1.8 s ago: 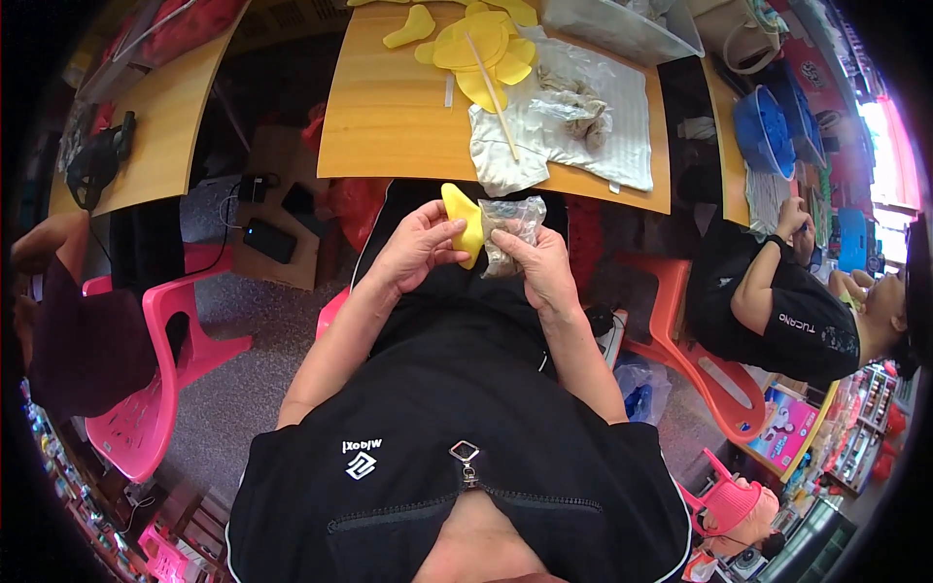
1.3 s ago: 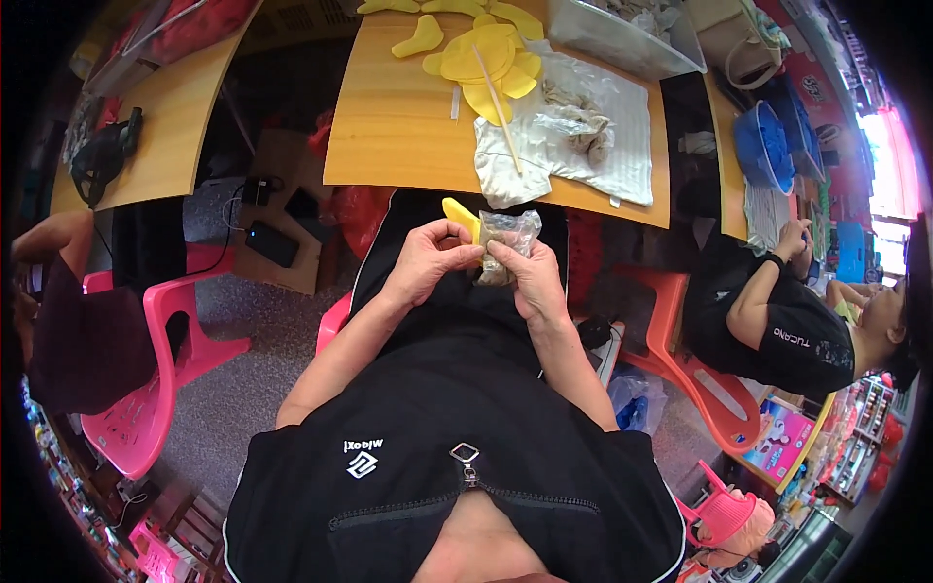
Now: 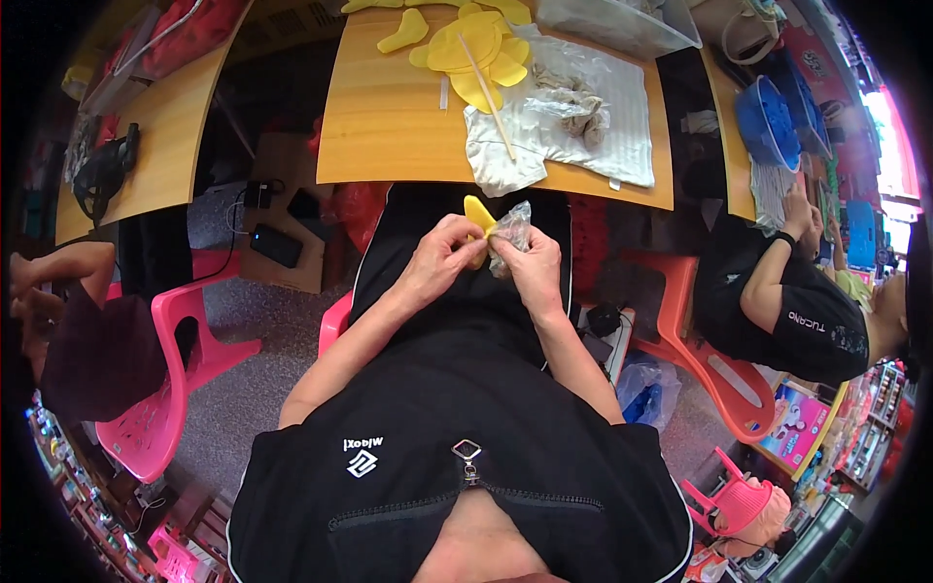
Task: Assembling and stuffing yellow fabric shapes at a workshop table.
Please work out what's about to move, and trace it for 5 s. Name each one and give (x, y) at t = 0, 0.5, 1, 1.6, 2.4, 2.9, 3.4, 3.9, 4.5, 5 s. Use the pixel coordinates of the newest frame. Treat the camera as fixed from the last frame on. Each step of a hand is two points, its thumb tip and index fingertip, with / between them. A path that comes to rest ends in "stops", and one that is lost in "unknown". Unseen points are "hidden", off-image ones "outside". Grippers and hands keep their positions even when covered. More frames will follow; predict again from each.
yellow fabric shell: (478, 223) (476, 225) (470, 227) (464, 224) (460, 226) (460, 228) (460, 227) (454, 228) (460, 232) (477, 231)
clear plastic filling packet: (509, 238) (508, 237) (500, 241) (491, 247) (485, 253) (482, 261) (482, 268) (480, 266) (488, 251) (497, 246)
left hand: (483, 245)/(482, 242) (481, 238)/(466, 203) (476, 238)/(477, 234) (471, 231)/(475, 227) (467, 232)/(471, 228) (474, 240)/(476, 234) (466, 242)/(465, 241) (470, 235)/(470, 233) (476, 234)/(480, 240) (476, 232)/(487, 240)
right hand: (497, 238)/(497, 237) (491, 241)/(489, 237) (489, 237)/(492, 230) (496, 232)/(494, 221) (490, 244)/(490, 230) (477, 243)/(473, 232) (471, 261)/(477, 249) (472, 253)/(475, 246) (475, 247)/(483, 236) (485, 241)/(488, 233)

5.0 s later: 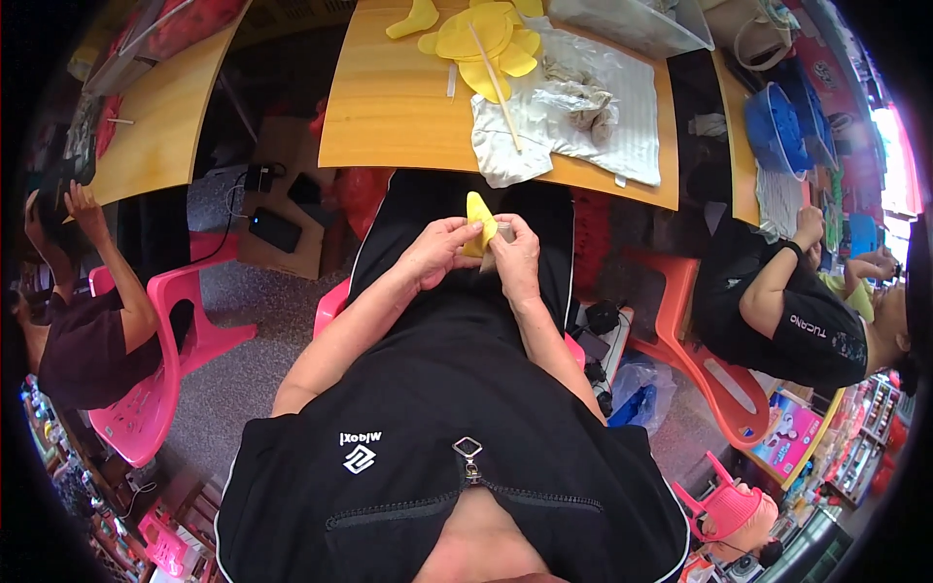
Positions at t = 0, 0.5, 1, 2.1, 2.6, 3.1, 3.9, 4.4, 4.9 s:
yellow fabric shell: (480, 222) (479, 222) (476, 224) (474, 227) (464, 226) (467, 223) (466, 219) (469, 210) (470, 204)
clear plastic filling packet: (499, 238) (501, 234) (497, 234) (494, 253) (482, 245) (473, 248) (494, 214) (503, 202) (506, 204)
left hand: (478, 222)/(489, 231) (484, 230)/(490, 241) (481, 230)/(487, 241) (484, 235)/(491, 242) (468, 237)/(476, 240) (466, 232)/(476, 240) (458, 192)/(462, 215) (471, 197)/(477, 189) (463, 190)/(473, 186)
right hand: (487, 232)/(490, 225) (488, 228)/(489, 224) (484, 228)/(488, 219) (490, 241)/(497, 225) (494, 242)/(496, 214) (500, 250)/(494, 232) (503, 215)/(501, 207) (489, 203)/(494, 190) (493, 206)/(492, 189)

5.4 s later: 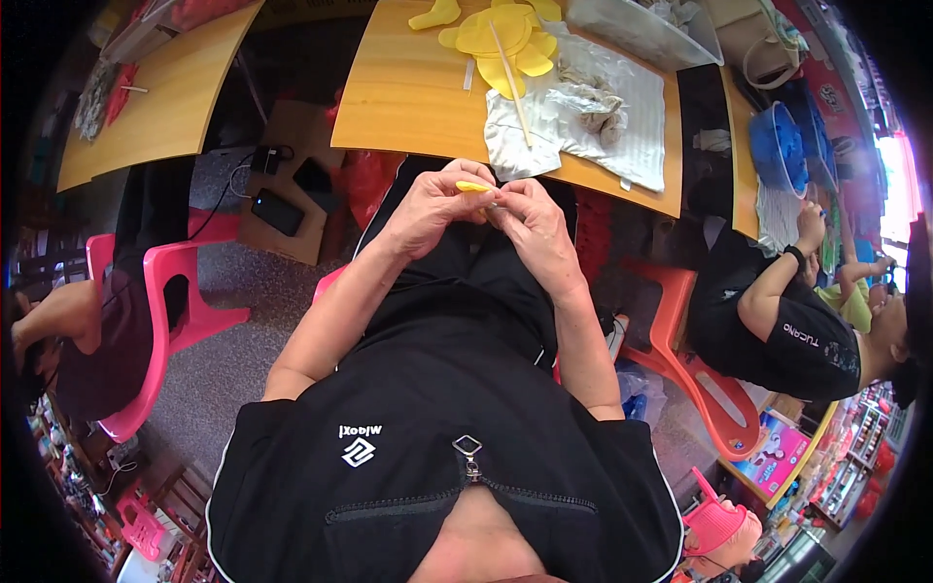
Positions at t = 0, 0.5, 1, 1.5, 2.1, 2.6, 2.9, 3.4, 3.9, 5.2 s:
yellow fabric shell: (474, 191) (484, 191) (489, 203) (481, 219) (480, 238) (470, 231) (482, 242) (472, 232) (467, 224) (457, 232)
clear plastic filling packet: (496, 204) (508, 209) (512, 214) (511, 235) (503, 242) (497, 238) (510, 235) (495, 244) stops
left hand: (485, 191)/(494, 184) (479, 182)/(491, 179) (492, 202)/(499, 202) (484, 219)/(488, 217) (489, 246)/(492, 240) (474, 228)/(479, 221) (491, 240)/(496, 233) (474, 224)/(481, 224) (479, 230)/(483, 229) (461, 229)/(472, 225)
right hand: (493, 213)/(487, 200) (507, 206)/(498, 194) (501, 208)/(509, 211) (507, 227)/(505, 222) (497, 231)/(503, 232) (495, 235)/(498, 226) (501, 229)/(510, 222) (496, 235)/(497, 225) (493, 241)/(481, 227) (486, 237)/(485, 228)

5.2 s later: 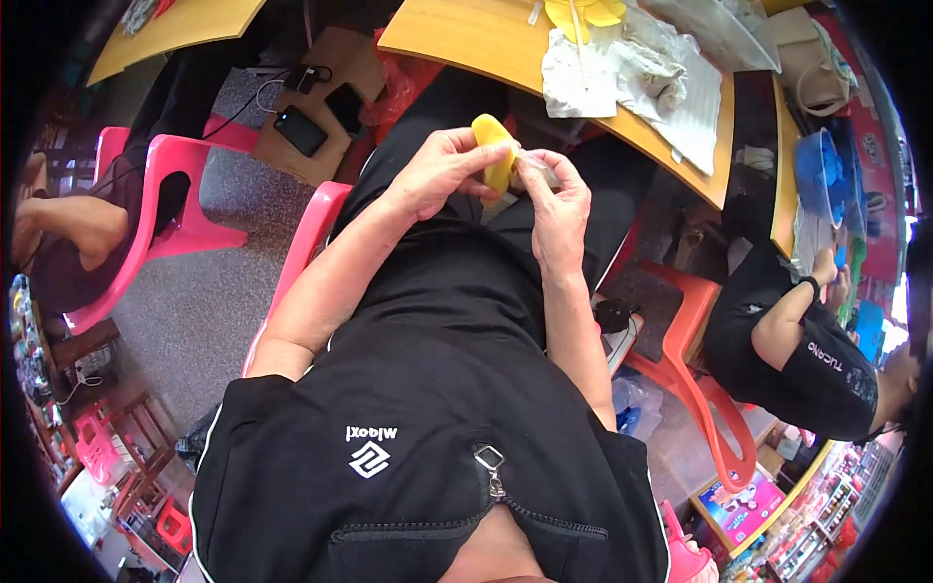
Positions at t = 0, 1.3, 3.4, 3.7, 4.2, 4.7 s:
yellow fabric shell: (496, 150) (505, 157) (489, 149) (503, 59) outside (504, 6)
clear plastic filling packet: (528, 171) (539, 166) (509, 160) (534, 70) outside (524, 5)
left hand: (502, 144)/(513, 148) (514, 160)/(520, 159) (496, 140)/(508, 136) (465, 128)/(492, 141) (483, 144)/(508, 155) (462, 108)/(484, 112)
right hand: (526, 163)/(526, 156) (527, 163)/(532, 154) (498, 174)/(510, 150) (522, 81)/(535, 65) (526, 11)/outside (524, 21)/(531, 9)

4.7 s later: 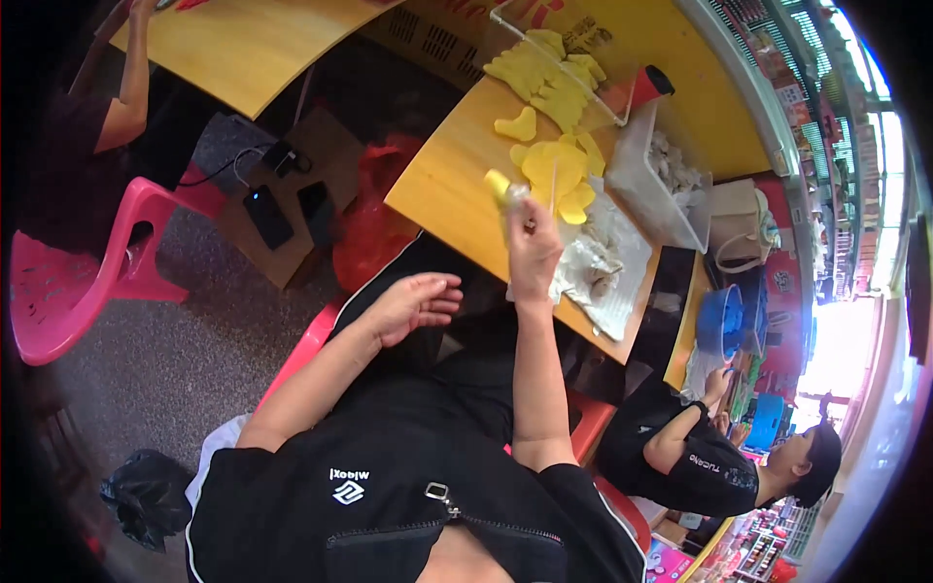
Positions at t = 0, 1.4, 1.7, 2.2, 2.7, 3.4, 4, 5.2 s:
yellow fabric shell: (501, 192) (463, 259) (463, 270) (460, 277) (456, 267) (459, 248) (492, 192) (490, 206)
clear plastic filling packet: (518, 197) (481, 262) (478, 264) (474, 275) (472, 267) (474, 242) (507, 194) (509, 197)
left hand: (442, 282)/(456, 284) (469, 269)/(476, 257) (463, 269)/(467, 255) (466, 284)/(468, 270) (464, 273)/(462, 260) (443, 260)/(448, 241) (449, 260)/(463, 266) (445, 243)/(459, 237)
right hand: (513, 213)/(522, 202) (467, 281)/(477, 265) (491, 273)/(498, 262) (469, 292)/(471, 277) (474, 288)/(487, 272) (480, 265)/(486, 252) (507, 215)/(514, 207) (512, 231)/(515, 218)

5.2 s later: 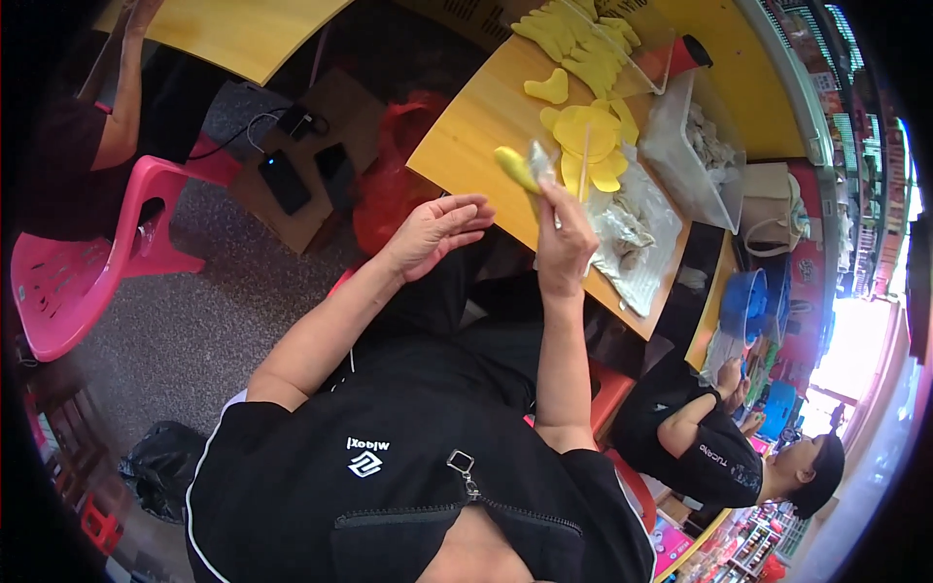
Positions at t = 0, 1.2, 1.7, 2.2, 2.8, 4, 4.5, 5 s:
yellow fabric shell: (519, 172) (476, 225) (474, 226) (470, 233) (551, 133) (461, 221) (597, 150) (503, 166)
clear plastic filling packet: (539, 163) (495, 239) (494, 237) (486, 245) hidden (487, 208) (618, 173) (522, 173)
left hand: (471, 210)/(485, 203) (477, 230)/(484, 222) (477, 218)/(483, 206) (475, 228)/(478, 218) (442, 228)/(453, 237) (476, 216)/(480, 188) (454, 210)/(464, 189) (461, 202)/(468, 190)
right hand: (542, 200)/(546, 185) (473, 259)/(486, 244) (476, 259)/(500, 234) (467, 254)/(479, 240) (550, 162)/(557, 153) (506, 223)/(515, 198) (566, 170)/(578, 170) (511, 189)/(523, 184)

